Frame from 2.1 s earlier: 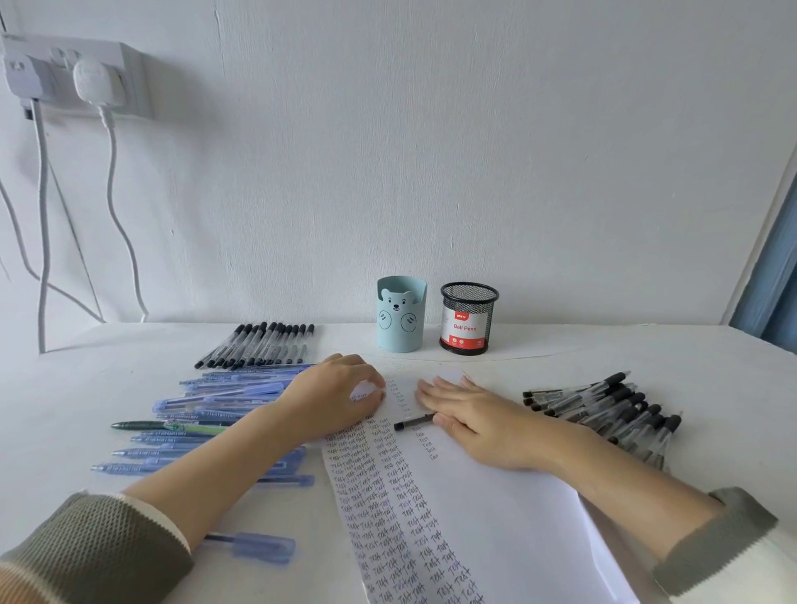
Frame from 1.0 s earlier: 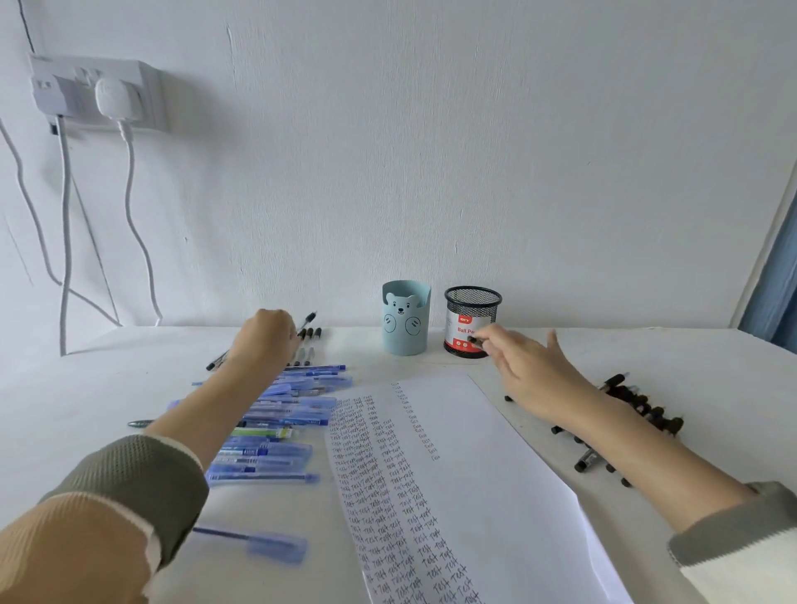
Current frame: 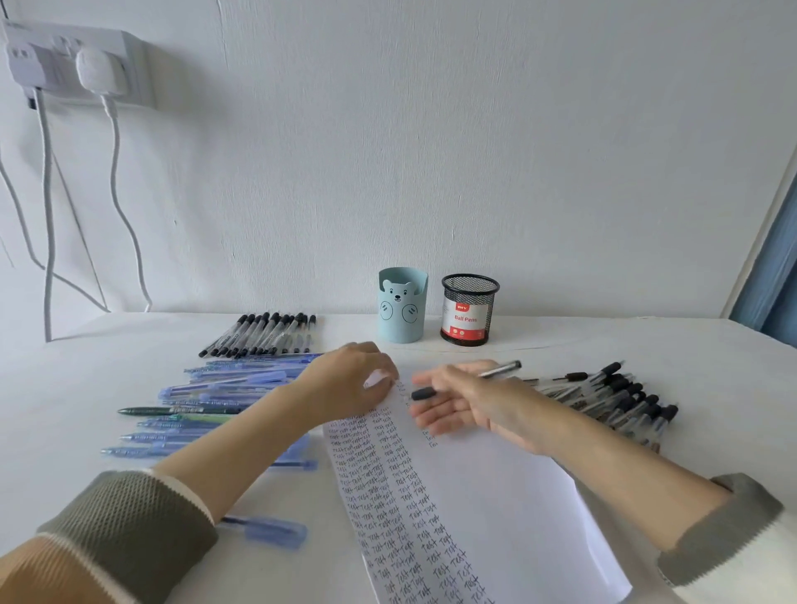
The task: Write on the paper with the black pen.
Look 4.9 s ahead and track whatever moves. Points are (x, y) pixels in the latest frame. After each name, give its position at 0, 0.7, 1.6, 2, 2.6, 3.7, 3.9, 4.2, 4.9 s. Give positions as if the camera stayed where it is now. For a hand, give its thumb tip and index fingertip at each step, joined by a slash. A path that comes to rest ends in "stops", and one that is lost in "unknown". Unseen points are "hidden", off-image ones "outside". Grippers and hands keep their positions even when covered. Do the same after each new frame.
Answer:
black ballpoint pen: (466, 380) (477, 379) (477, 378) (477, 376) (465, 356) (438, 417) (439, 416) (395, 312) (298, 322)
black ballpoint pen: (554, 379) (554, 379) (554, 379) (554, 379) (554, 379) (554, 379) (524, 380) (512, 359) (496, 322)
left hand: (391, 377)/(399, 375) (393, 376)/(400, 370) (391, 376)/(400, 369) (392, 377)/(401, 371) (391, 377)/(400, 372) (379, 375)/(390, 375) (435, 418)/(433, 408) (379, 327)/(386, 311) (285, 333)/(285, 344)
right hand: (429, 381)/(409, 389) (418, 422)/(448, 434) (427, 421)/(453, 431) (430, 418)/(457, 426) (429, 360)/(440, 373) (485, 370)/(454, 348) (542, 384)/(529, 391) (518, 356)/(512, 353) (438, 376)/(467, 334)

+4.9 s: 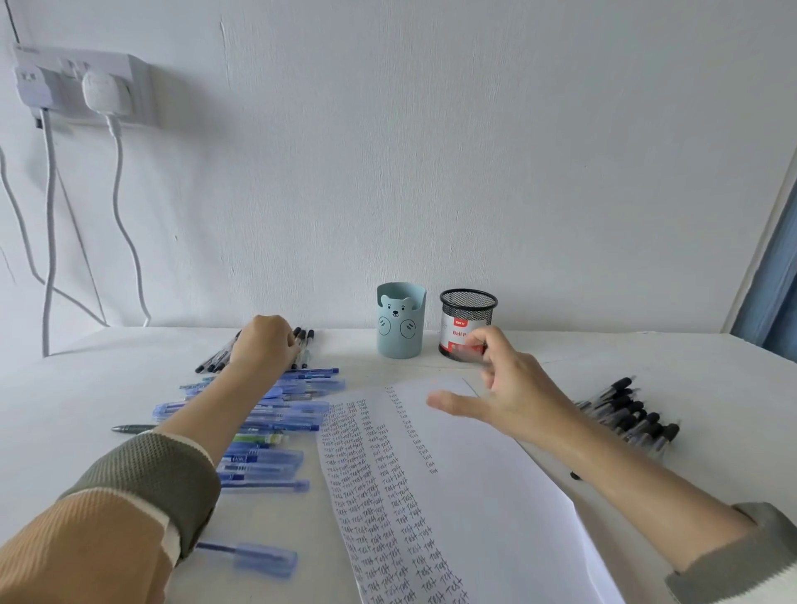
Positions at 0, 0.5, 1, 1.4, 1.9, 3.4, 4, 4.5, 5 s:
black ballpoint pen: (479, 352) (459, 412) (471, 409) (472, 407) (473, 409) (421, 396) (441, 438) (424, 375) (320, 333)
left hand: (282, 348)/(282, 360) (384, 391)/(376, 398) (384, 385)/(380, 389) (385, 384)/(381, 388) (385, 385)/(379, 391) (371, 383)/(376, 385) (385, 389)/(390, 384) (397, 379)/(403, 367) (306, 339)/(305, 344)
right hand: (434, 394)/(464, 350) (428, 404)/(413, 411) (428, 442)/(458, 450) (426, 439)/(457, 450) (428, 445)/(458, 452) (440, 390)/(428, 383) (457, 416)/(429, 400) (558, 398)/(545, 398) (576, 407)/(559, 420)

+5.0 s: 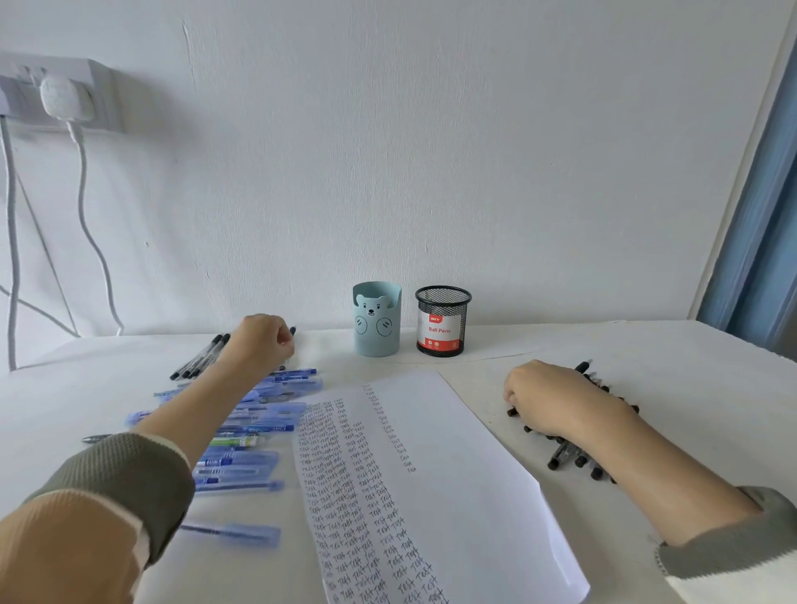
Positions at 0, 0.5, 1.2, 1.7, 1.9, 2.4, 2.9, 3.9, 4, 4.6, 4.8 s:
black ballpoint pen: hidden hidden (516, 399) (513, 341) (520, 373) (488, 377) (474, 399) (454, 402) stops
left hand: (283, 341)/(283, 346) (284, 348)/(283, 362) (353, 384)/(359, 384) (350, 386)/(359, 385) (350, 386)/(359, 386) (378, 403)/(360, 393) stops
right hand: (546, 395)/(530, 408) (526, 413)/(526, 419) (543, 400)/(528, 412) (503, 286)/(473, 310) (518, 296)/(499, 341) (469, 332)/(433, 343) (391, 432)/(425, 432) (405, 439)/(437, 439) (406, 440)/(438, 440) (411, 437)/(441, 436) (413, 437)/(442, 435)

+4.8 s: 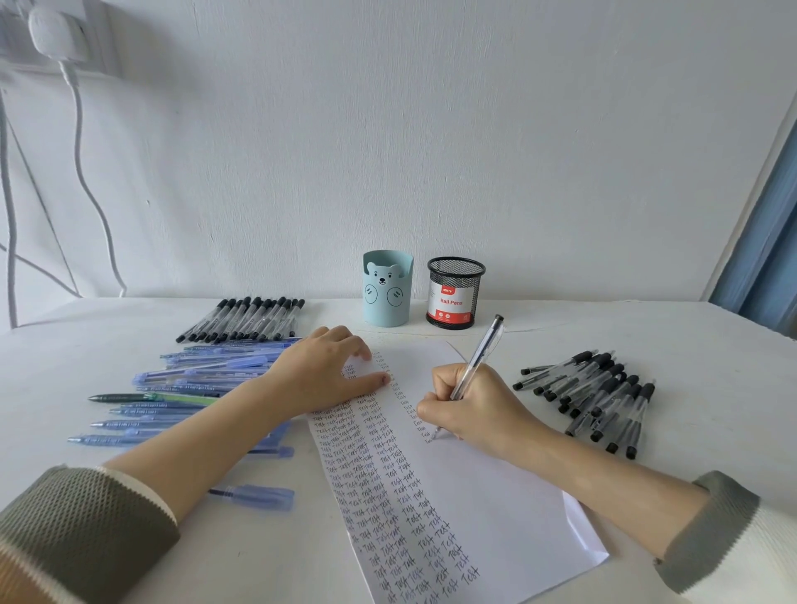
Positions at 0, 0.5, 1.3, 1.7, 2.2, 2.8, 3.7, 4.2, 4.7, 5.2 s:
black ballpoint pen: (472, 370) (480, 359) (414, 406) (422, 413) (384, 355) (284, 300) hidden hidden hidden hidden
black ballpoint pen: hidden hidden hidden hidden (531, 373) (517, 339) (475, 351) (472, 363) (475, 372) (489, 375)
left hand: (388, 377)/(370, 358) (387, 377)/(371, 358) (362, 356)/(372, 353) (384, 360)/(385, 354) (378, 361)/(390, 350) (277, 303)/(273, 311) (380, 357)/(370, 352) (374, 356)/(368, 352) stops
right hand: (426, 408)/(457, 406) (424, 371)/(447, 399) (407, 408)/(385, 394) (520, 359)/(490, 343) (526, 381)/(504, 374) (457, 349)/(460, 343) (451, 319)/(415, 368) (431, 347)/(428, 332) (430, 353)/(456, 298) (416, 394)/(435, 388)

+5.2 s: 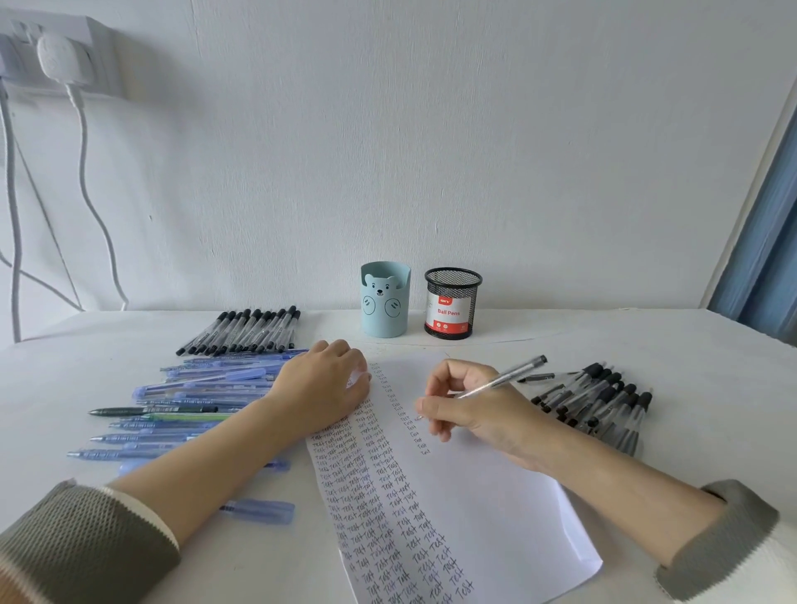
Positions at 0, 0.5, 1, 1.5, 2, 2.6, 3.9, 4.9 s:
black ballpoint pen: (486, 386) (471, 384) (470, 384) (470, 385) (474, 382) (481, 376) (426, 424) (236, 306)
black ballpoint pen: (550, 376) (550, 376) (550, 376) (550, 376) (550, 376) (550, 376) hidden (492, 360)
left hand: (371, 368)/(366, 364) (371, 369)/(366, 363) (370, 368)/(365, 365) (370, 368)/(365, 365) (371, 368)/(366, 365) (370, 368)/(367, 364) (368, 366)/(372, 358) (223, 317)/(230, 322)
right hand: (413, 405)/(431, 399) (414, 414)/(448, 430) (409, 416)/(444, 426) (416, 422)/(449, 428) (418, 420)/(453, 430) (428, 392)/(444, 422) (482, 367)/(449, 356) (443, 375)/(430, 358)

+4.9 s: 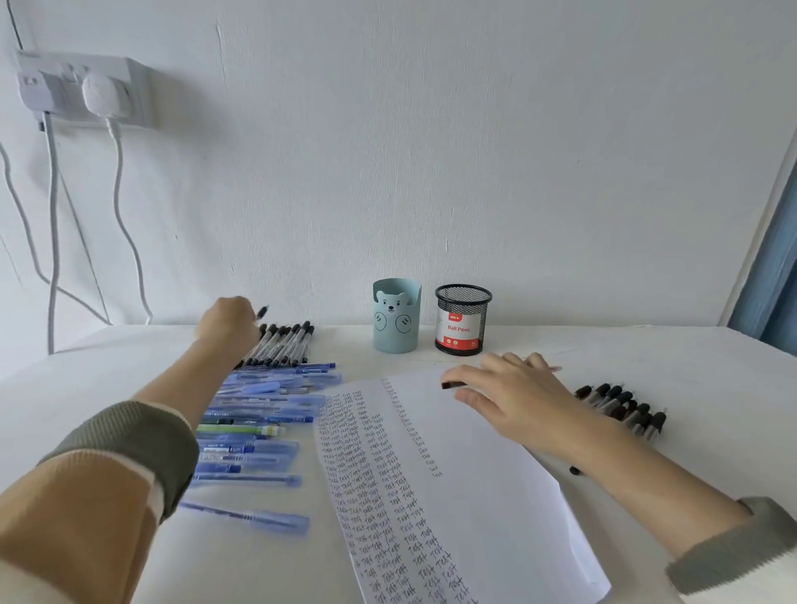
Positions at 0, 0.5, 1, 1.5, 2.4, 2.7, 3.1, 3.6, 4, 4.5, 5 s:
black ballpoint pen: (498, 376) (482, 378) (462, 399) (477, 402) (474, 403) (476, 401) (477, 398) (490, 372) (433, 374) (427, 446) (410, 388)
black ballpoint pen: hidden (550, 399) (550, 399) (550, 399) (550, 399) (550, 399) (550, 399) (550, 399) (550, 399) (550, 399) (518, 400)
left hand: (241, 331)/(247, 336) (250, 327)/(250, 341) (384, 382)/(381, 382) (380, 378)/(378, 379) (382, 378)/(379, 377) (382, 378)/(379, 377) (381, 378)/(378, 378) (382, 378)/(379, 377) (379, 378)/(380, 378) (380, 375)/(390, 375) (404, 396)/(421, 386)
right hand: (451, 391)/(439, 374) (431, 405)/(433, 324) (424, 385)/(406, 421) (420, 433)/(449, 450) (421, 440)/(450, 452) (426, 438)/(455, 450) (428, 440)/(459, 448) (437, 381)/(448, 405) (428, 382)/(404, 363) (493, 399)/(458, 379) (531, 392)/(524, 398)

